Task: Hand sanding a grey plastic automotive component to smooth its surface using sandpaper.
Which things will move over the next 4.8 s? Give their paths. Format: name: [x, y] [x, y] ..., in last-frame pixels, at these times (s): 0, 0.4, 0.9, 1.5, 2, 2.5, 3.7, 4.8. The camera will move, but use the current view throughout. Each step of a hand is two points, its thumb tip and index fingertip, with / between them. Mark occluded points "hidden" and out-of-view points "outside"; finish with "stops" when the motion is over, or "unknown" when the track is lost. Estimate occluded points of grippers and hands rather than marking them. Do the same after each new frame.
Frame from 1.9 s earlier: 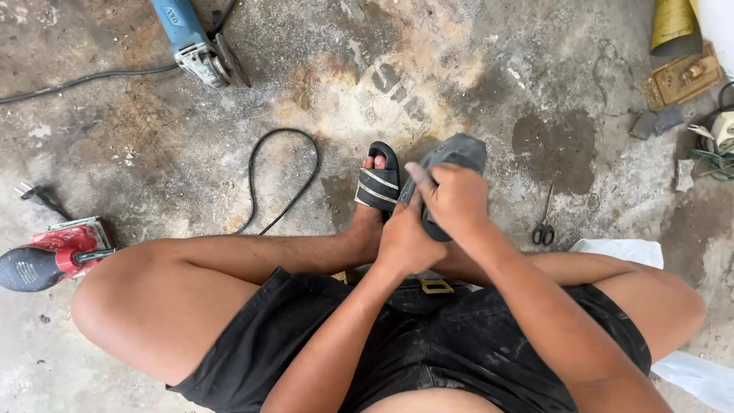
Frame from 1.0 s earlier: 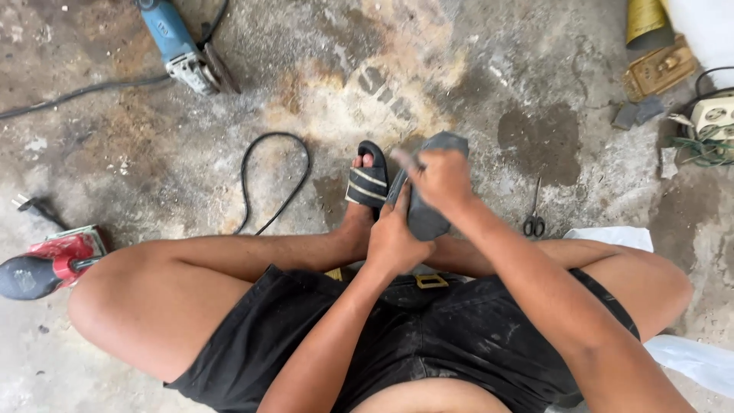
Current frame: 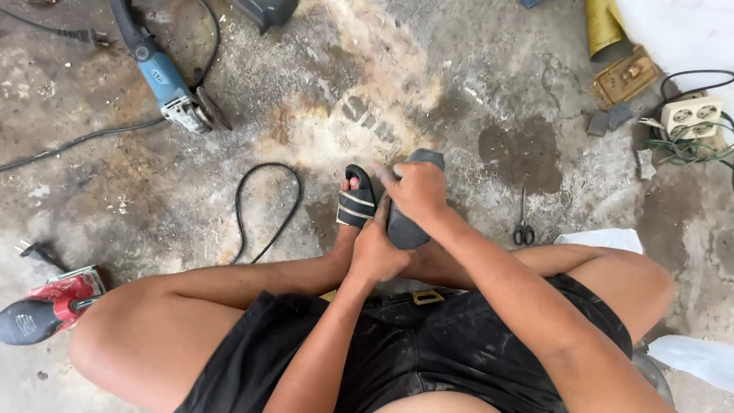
small grey sandpaper piece: hidden hidden hidden [409, 175] [419, 175] hidden [419, 171] [428, 196]
right hand: [371, 170]/[404, 192] [371, 176]/[399, 189] [393, 163]/[417, 192] [366, 174]/[401, 201] [393, 164]/[420, 193] [379, 161]/[406, 184] [395, 162]/[421, 187] [409, 187]/[429, 209]

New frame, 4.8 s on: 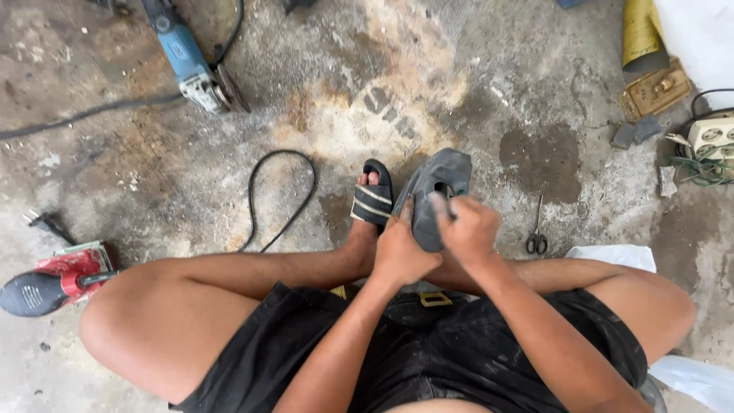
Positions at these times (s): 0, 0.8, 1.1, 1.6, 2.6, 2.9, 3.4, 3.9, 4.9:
small grey sandpaper piece: [448, 208] [480, 165] [494, 222] [472, 246] [466, 248] [458, 256] [461, 250] [454, 254] [450, 250]
left hand: [436, 254]/[408, 197] [436, 255]/[410, 198] [432, 255]/[409, 196] [429, 256]/[405, 196] [420, 265]/[403, 200] [418, 261]/[402, 196] [419, 261]/[401, 197] [421, 268]/[405, 197] [421, 268]/[405, 197]
right hand: [429, 198]/[448, 222] [465, 147]/[478, 174] [502, 175]/[486, 208] [467, 241]/[463, 237] [441, 244]/[446, 250] [438, 254]/[444, 264] [440, 248]/[445, 254] [437, 253]/[436, 255] [433, 253]/[444, 255]

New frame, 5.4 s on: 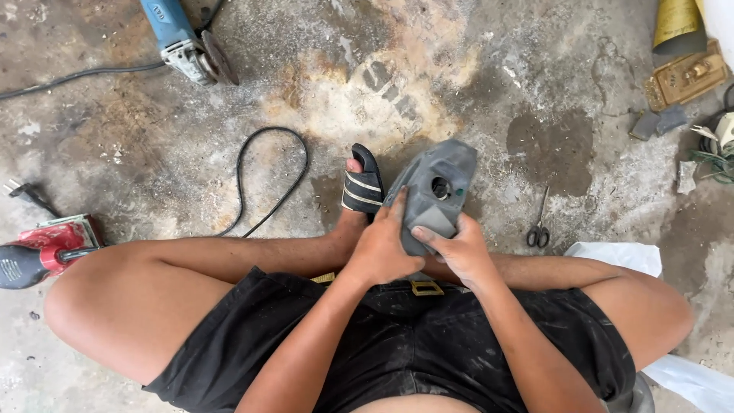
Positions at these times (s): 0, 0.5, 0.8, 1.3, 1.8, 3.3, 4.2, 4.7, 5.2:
grey plastic automotive housing: [435, 196] [430, 193] [430, 193] [437, 196] [437, 205] [433, 202] [399, 177] [415, 185] [421, 195]
small grey sandpaper piece: [434, 225] [444, 235] [445, 233] [439, 227] [423, 245] [424, 240] [448, 212] [451, 226] [410, 259]
left hand: [420, 261]/[404, 186] [410, 258]/[396, 186] [409, 254]/[397, 184] [425, 261]/[407, 187] [415, 195]/[414, 183] [407, 188]/[409, 189] [402, 187]/[401, 173] [405, 191]/[416, 174] [417, 212]/[427, 194]
right hand: [407, 223]/[422, 223] [423, 236]/[438, 235] [426, 234]/[439, 234] [420, 223]/[427, 224] [407, 252]/[424, 241] [408, 242]/[423, 250] [437, 218]/[438, 207] [464, 228]/[453, 220] [414, 287]/[393, 270]

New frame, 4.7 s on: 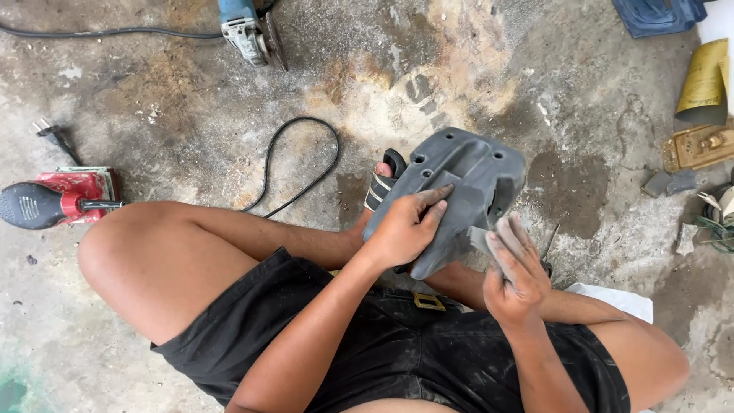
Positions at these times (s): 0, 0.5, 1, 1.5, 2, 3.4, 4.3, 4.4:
grey plastic automotive housing: [452, 195] [449, 207] [447, 217] [451, 201] stops
small grey sandpaper piece: [482, 241] [434, 266] [416, 275] [486, 212] [476, 215] [460, 241] [472, 230] [464, 236]
left hand: [443, 200]/[454, 186] [444, 222]/[453, 207] [437, 225]/[447, 206] [468, 249]/[440, 186] [465, 234]/[447, 169] [460, 252]/[465, 182] [463, 253]/[453, 189] [464, 257]/[453, 190]
right hand: [494, 245]/[486, 235] [432, 294]/[415, 274] [430, 296]/[406, 284] [480, 222]/[481, 206] [474, 223]/[465, 203] [459, 260]/[453, 253] [475, 242]/[466, 239] [464, 251]/[456, 248]

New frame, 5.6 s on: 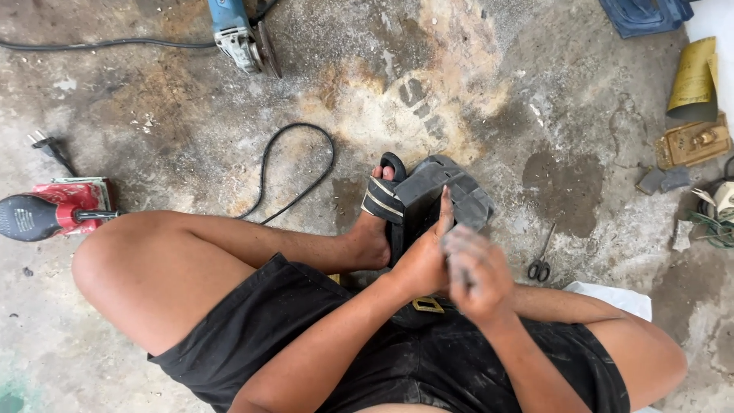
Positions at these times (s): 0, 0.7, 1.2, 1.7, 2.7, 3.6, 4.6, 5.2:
grey plastic automotive housing: [442, 204] [442, 205] [442, 204] [444, 204] [450, 206] [451, 200] [454, 216] [455, 217]
small grey sandpaper piece: [455, 239] [456, 237] [457, 234] [457, 235] [460, 239] [474, 217] [467, 237] [450, 241]
left hand: [461, 262]/[442, 190] [460, 255]/[444, 190] [460, 255]/[442, 189] [458, 255]/[443, 189] [461, 258]/[446, 182] [439, 251]/[451, 204] [440, 258]/[440, 238] [440, 263]/[437, 256]
right hand: [448, 256]/[443, 252] [456, 255]/[448, 250] [455, 248]/[447, 235] [449, 252]/[442, 246] [453, 264]/[453, 237] [476, 238]/[469, 213] [457, 256]/[461, 229] [441, 269]/[447, 235]

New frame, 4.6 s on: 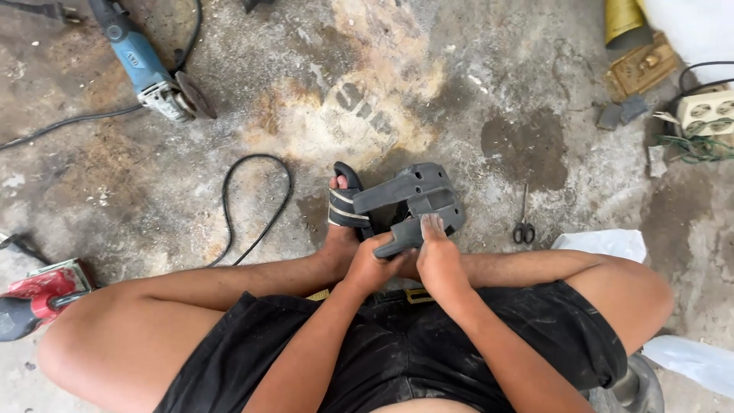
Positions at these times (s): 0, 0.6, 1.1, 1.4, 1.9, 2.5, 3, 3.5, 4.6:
small grey sandpaper piece: [431, 224] [417, 231] [435, 217] [429, 219] [430, 231] [436, 218] [416, 230] [419, 225] [400, 230]
left hand: [411, 250]/[407, 231] [412, 255]/[408, 248] [410, 253]/[409, 239] [411, 254]/[407, 236] [413, 256]/[417, 237] [411, 252]/[414, 234] [405, 251]/[409, 237] [405, 254]/[408, 237] [398, 256]/[395, 240]
right hand: [427, 245]/[424, 217] [415, 261]/[413, 226] [401, 257]/[400, 224] [403, 258]/[401, 230] [426, 252]/[422, 223] [431, 237]/[429, 210] [413, 252]/[407, 231] [417, 250]/[413, 222] [409, 251]/[395, 231]

